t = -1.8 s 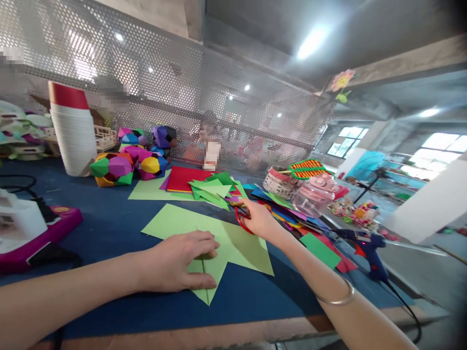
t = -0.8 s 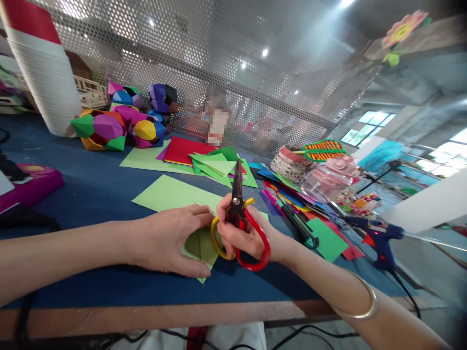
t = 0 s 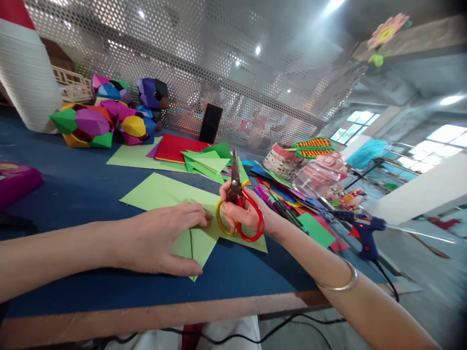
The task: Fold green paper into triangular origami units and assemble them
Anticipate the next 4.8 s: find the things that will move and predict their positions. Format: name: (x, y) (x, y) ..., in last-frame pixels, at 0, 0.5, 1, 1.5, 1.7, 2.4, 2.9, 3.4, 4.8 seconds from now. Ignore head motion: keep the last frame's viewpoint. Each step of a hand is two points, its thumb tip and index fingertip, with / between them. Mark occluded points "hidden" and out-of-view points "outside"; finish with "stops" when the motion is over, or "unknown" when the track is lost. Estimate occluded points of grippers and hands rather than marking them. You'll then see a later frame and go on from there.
red and yellow handled scissors: (238, 204) (246, 199) (226, 228) (218, 240) (215, 237) (211, 240) (216, 238) (215, 241) (251, 199)
folded light green paper: (196, 248) (197, 248) (189, 254) (183, 257) (181, 258) (180, 257) (183, 260) (181, 258) (196, 248)
left hand: (199, 269)/(207, 230) (197, 271)/(209, 230) (194, 242)/(207, 237) (184, 235)/(209, 236) (181, 235)/(210, 235) (187, 238)/(201, 239) (184, 234)/(207, 235) (183, 235)/(209, 234) (194, 235)/(214, 231)
right hand: (221, 204)/(223, 201) (229, 194)/(233, 193) (206, 217)/(211, 217) (193, 229)/(200, 233) (192, 227)/(199, 231) (183, 229)/(187, 244) (192, 218)/(197, 225) (194, 226)/(197, 234) (231, 193)/(233, 191)

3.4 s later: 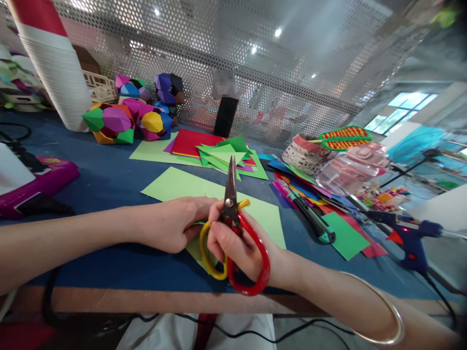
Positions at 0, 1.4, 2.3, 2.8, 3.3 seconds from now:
red and yellow handled scissors: (231, 235) (265, 194) stops
black and teal utility knife: (314, 220) (314, 220) (312, 203) (336, 231) outside
folded light green paper: (198, 250) (211, 241) (209, 235) (207, 239) (202, 257)
left hand: (199, 228)/(225, 228) (209, 228)/(230, 226) (217, 202)/(213, 191) (220, 223)/(226, 215) (217, 239)/(215, 241)
right hand: (210, 220)/(212, 227) (248, 187)/(250, 186) (304, 206)/(311, 206) (322, 238)/(325, 222) outside/(310, 330)

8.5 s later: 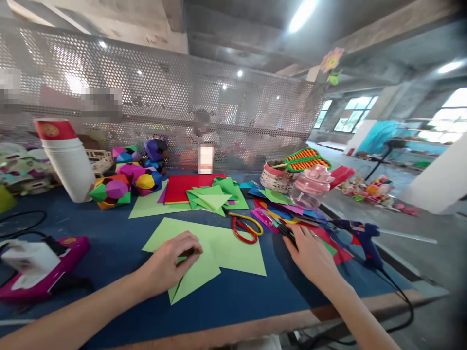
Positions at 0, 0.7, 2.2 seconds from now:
black and teal utility knife: (285, 230) (263, 291) (258, 340)
folded light green paper: (195, 270) (195, 284) (195, 294)
left hand: (197, 251)/(202, 257) (200, 263)/(205, 264) (207, 296)/(230, 278)
right hand: (287, 234)/(286, 226) (273, 302)/(255, 276) outside/(247, 316)

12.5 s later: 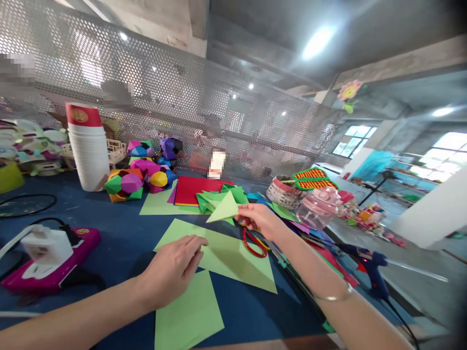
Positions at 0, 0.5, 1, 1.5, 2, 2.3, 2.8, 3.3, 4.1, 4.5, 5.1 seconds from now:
light green paper square: (188, 314) (188, 314) (188, 326) (290, 236) (286, 212) stops
long light green paper sheet: (217, 253) (217, 253) (217, 253) (217, 253) (217, 253) (217, 253) (217, 253) (215, 251) (212, 263) (203, 260) (221, 272)
left hand: (201, 249)/(207, 246) (193, 244)/(203, 241) (192, 238)/(200, 234) (199, 243)/(201, 238) (200, 248)/(201, 242) (200, 247)/(202, 243) (197, 243)/(201, 240) (204, 257)/(204, 228) (211, 245)/(210, 234) (198, 221)/(192, 229) (204, 221)/(200, 228)
right hand: (235, 209)/(236, 214) (210, 290)/(205, 261) (213, 287)/(211, 277) (308, 235)/(311, 236) (298, 218)/(297, 216) (292, 218)/(294, 215) (277, 235)/(275, 235) (258, 277)/(246, 272) (267, 296)/(257, 285) (273, 286)/(267, 262) (281, 301)/(261, 283)

